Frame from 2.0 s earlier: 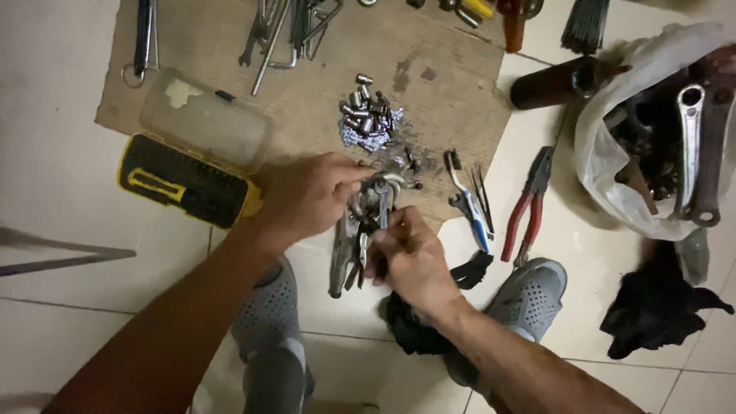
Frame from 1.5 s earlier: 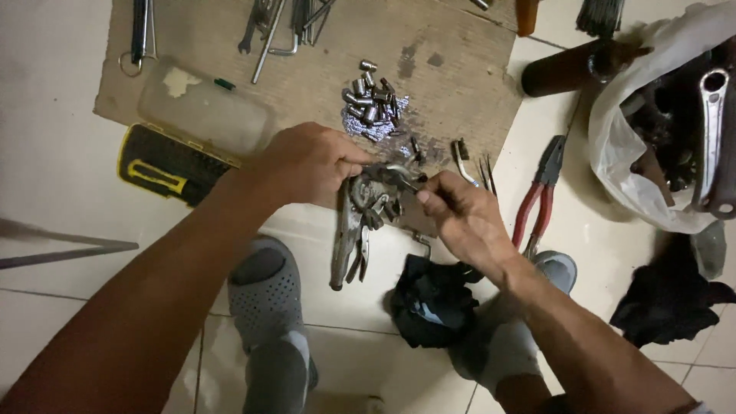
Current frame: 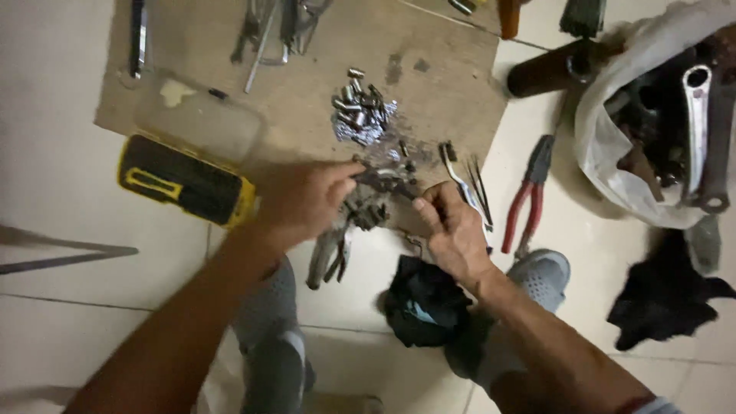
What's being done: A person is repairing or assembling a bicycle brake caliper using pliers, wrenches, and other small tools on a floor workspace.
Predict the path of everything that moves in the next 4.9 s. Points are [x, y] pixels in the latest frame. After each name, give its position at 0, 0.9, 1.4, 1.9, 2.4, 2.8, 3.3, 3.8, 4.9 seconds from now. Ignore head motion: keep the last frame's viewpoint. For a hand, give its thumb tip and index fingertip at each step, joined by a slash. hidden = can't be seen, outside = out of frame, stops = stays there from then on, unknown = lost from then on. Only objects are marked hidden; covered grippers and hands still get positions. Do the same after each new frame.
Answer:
metal bicycle brake caliper: [385, 181] [376, 183] [376, 181] [369, 185] [368, 182] [365, 181] [369, 180] [365, 183] [393, 220]
steel locking pliers: [333, 241] [334, 237] [333, 239] [329, 241] [329, 241] [329, 241] [329, 241] [328, 240] [368, 263]
dark open-end wrench: [361, 176] [331, 172] [326, 174] [308, 165] [313, 167] stops
shiny open-end wrench: [405, 191] [454, 238] stops
left hand: [345, 180]/[357, 167] [341, 191]/[323, 180] [340, 186]/[327, 173] [308, 177]/[306, 161] [356, 198]/[328, 175] [338, 186]/[326, 188] [342, 178]/[339, 173] [353, 188]/[345, 182] [375, 216]/[376, 201]
right hand: [416, 200]/[425, 204] [372, 209]/[396, 171] [370, 206]/[396, 169] [374, 203]/[382, 177] [370, 203]/[378, 177] [374, 203]/[383, 181] [369, 202]/[379, 182] [373, 203]/[388, 184] [382, 224]/[380, 212]

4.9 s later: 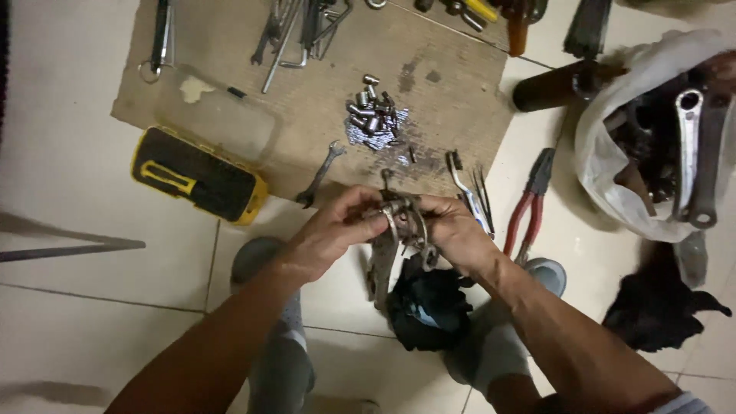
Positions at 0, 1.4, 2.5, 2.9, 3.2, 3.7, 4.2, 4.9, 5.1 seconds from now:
metal bicycle brake caliper: [405, 222] [416, 212] [406, 210] [391, 204] [386, 203] [374, 203] [368, 203] [369, 196] [369, 196]
steel locking pliers: [383, 262] [413, 249] [410, 257] [405, 247] [404, 244] [399, 241] [394, 235] [394, 228] [395, 228]
left hand: [389, 218]/[388, 204] [386, 207]/[389, 185] [396, 217]/[399, 188] [388, 201]/[391, 184] [382, 197]/[377, 192] [376, 199]/[373, 192] [379, 218]/[368, 188] [355, 207]/[355, 181] [352, 209]/[352, 189]
right hand: [394, 226]/[393, 214] [436, 242]/[446, 211] [424, 219]/[426, 190] [394, 243]/[418, 199] [377, 245]/[416, 187] [387, 250]/[415, 193] [385, 255]/[410, 197] [391, 257]/[412, 196] [396, 258]/[413, 198]

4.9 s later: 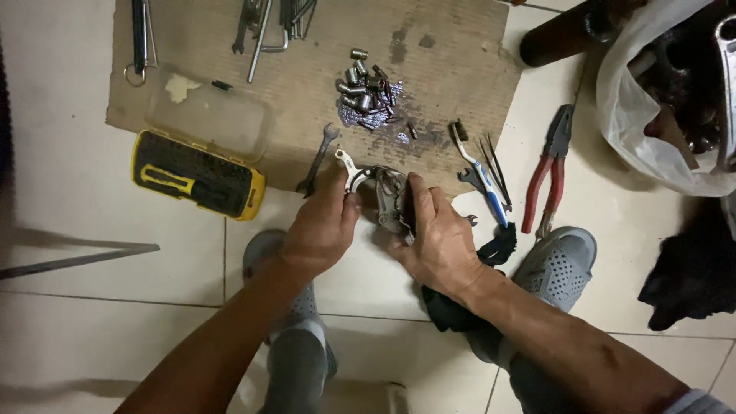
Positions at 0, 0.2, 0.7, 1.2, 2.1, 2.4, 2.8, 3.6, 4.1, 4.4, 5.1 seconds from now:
metal bicycle brake caliper: [366, 178] [367, 178] [372, 190] [376, 203] [400, 195] [400, 194] [404, 183] [427, 186] [414, 200] [413, 196] [397, 184]
steel locking pliers: [392, 209] [393, 209] [395, 216] [403, 232] [414, 234] [413, 233] [415, 230] [428, 220] [415, 231] stops
left hand: [352, 191]/[350, 164] [350, 194]/[349, 173] [353, 206]/[348, 195] [350, 209]/[351, 214] [372, 209]/[373, 214] [369, 211]/[370, 215] [372, 201]/[371, 197] [408, 179]/[415, 178] [390, 189]/[400, 192] [394, 189]/[404, 194] [369, 182]/[382, 181]
right hand: [396, 240]/[411, 173] [401, 240]/[412, 176] [404, 246]/[416, 194] [417, 222]/[410, 198] [436, 209]/[427, 199] [441, 213]/[436, 201] [438, 205]/[438, 193] [419, 201]/[439, 151] [436, 245]/[439, 239] [441, 236]/[444, 241] [418, 256]/[417, 235]

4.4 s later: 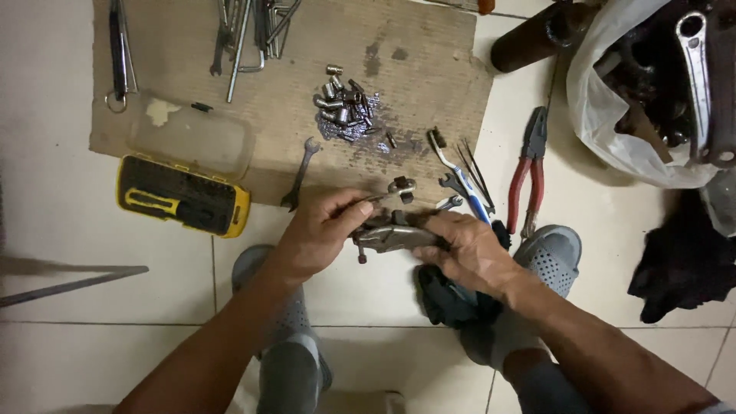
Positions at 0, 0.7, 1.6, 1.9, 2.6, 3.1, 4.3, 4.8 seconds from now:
metal bicycle brake caliper: [389, 205] [372, 194] [367, 189] [368, 186] [357, 190] [333, 207] [377, 183] [401, 191]
steel locking pliers: [399, 238] [395, 240] [385, 236] [388, 234] [385, 241] [366, 254] [384, 243] [396, 258]
blue and white toothbrush: [460, 177] [460, 177] [460, 177] [460, 177] [460, 177] [452, 167] [410, 150] [410, 150]
red-handled pliers: [530, 167] [530, 167] [530, 167] [530, 167] [530, 167] [530, 167] [549, 156] [486, 239]
black rag with blue print: [455, 297] [455, 297] [455, 297] [435, 302] [444, 299] [423, 309] stops
left hand: [369, 199]/[380, 203] [344, 194]/[358, 192] [341, 180]/[356, 176] [343, 182]/[356, 181] [333, 190]/[341, 185] [306, 213]/[317, 211] [363, 186]/[378, 181] [394, 209]/[403, 197]
right hand: [419, 242]/[423, 247] [398, 263]/[396, 243] [403, 272]/[402, 242] [425, 290]/[438, 257] [449, 278]/[453, 263] [463, 208]/[473, 197] [532, 181]/[547, 166] [494, 291]/[498, 298]

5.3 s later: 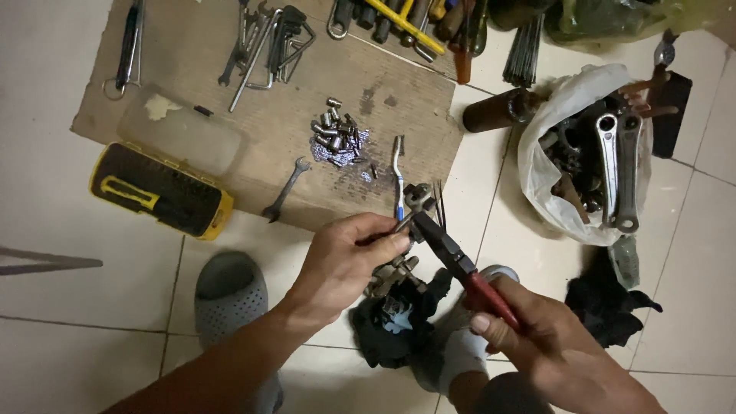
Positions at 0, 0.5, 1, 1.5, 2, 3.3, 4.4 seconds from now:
red-handled pliers: [466, 273] [473, 270] [466, 276] [458, 279] [461, 273] [437, 271] [431, 264]
left hand: [408, 239]/[407, 228] [406, 243]/[410, 227] [402, 242]/[408, 233] [401, 239]/[401, 240] [408, 232]/[405, 239] [396, 238]/[390, 243] [389, 225]/[386, 224]
right hand: [474, 319]/[467, 314] [481, 316]/[472, 302] [472, 330]/[480, 329] [458, 324]/[449, 325] [456, 315]/[480, 330] [426, 309]/[441, 326] [425, 302]/[430, 315]

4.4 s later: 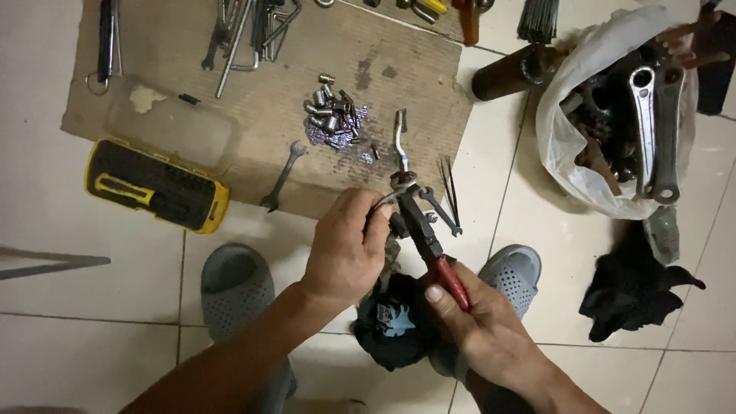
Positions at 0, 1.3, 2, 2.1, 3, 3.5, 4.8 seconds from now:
metal bicycle brake caliper: [391, 205] [378, 203] [371, 191] [371, 190] [366, 190] [372, 198] [388, 197]
steel locking pliers: [386, 262] [370, 258] [365, 253] [371, 250] [392, 262] [395, 267] [413, 269]
red-handled pliers: [432, 252] [460, 162] stops
left hand: [385, 210]/[384, 209] [358, 192]/[364, 195] [365, 183]/[365, 188] [367, 183]/[369, 188] [358, 182]/[366, 162] [356, 194]/[369, 171] [366, 236]/[342, 170]
right hand: [430, 291]/[437, 304] [461, 192]/[476, 182] [366, 297]/[363, 263] [360, 289]/[355, 249] [368, 282]/[369, 252] [373, 251]/[366, 271] [390, 265]/[370, 258]

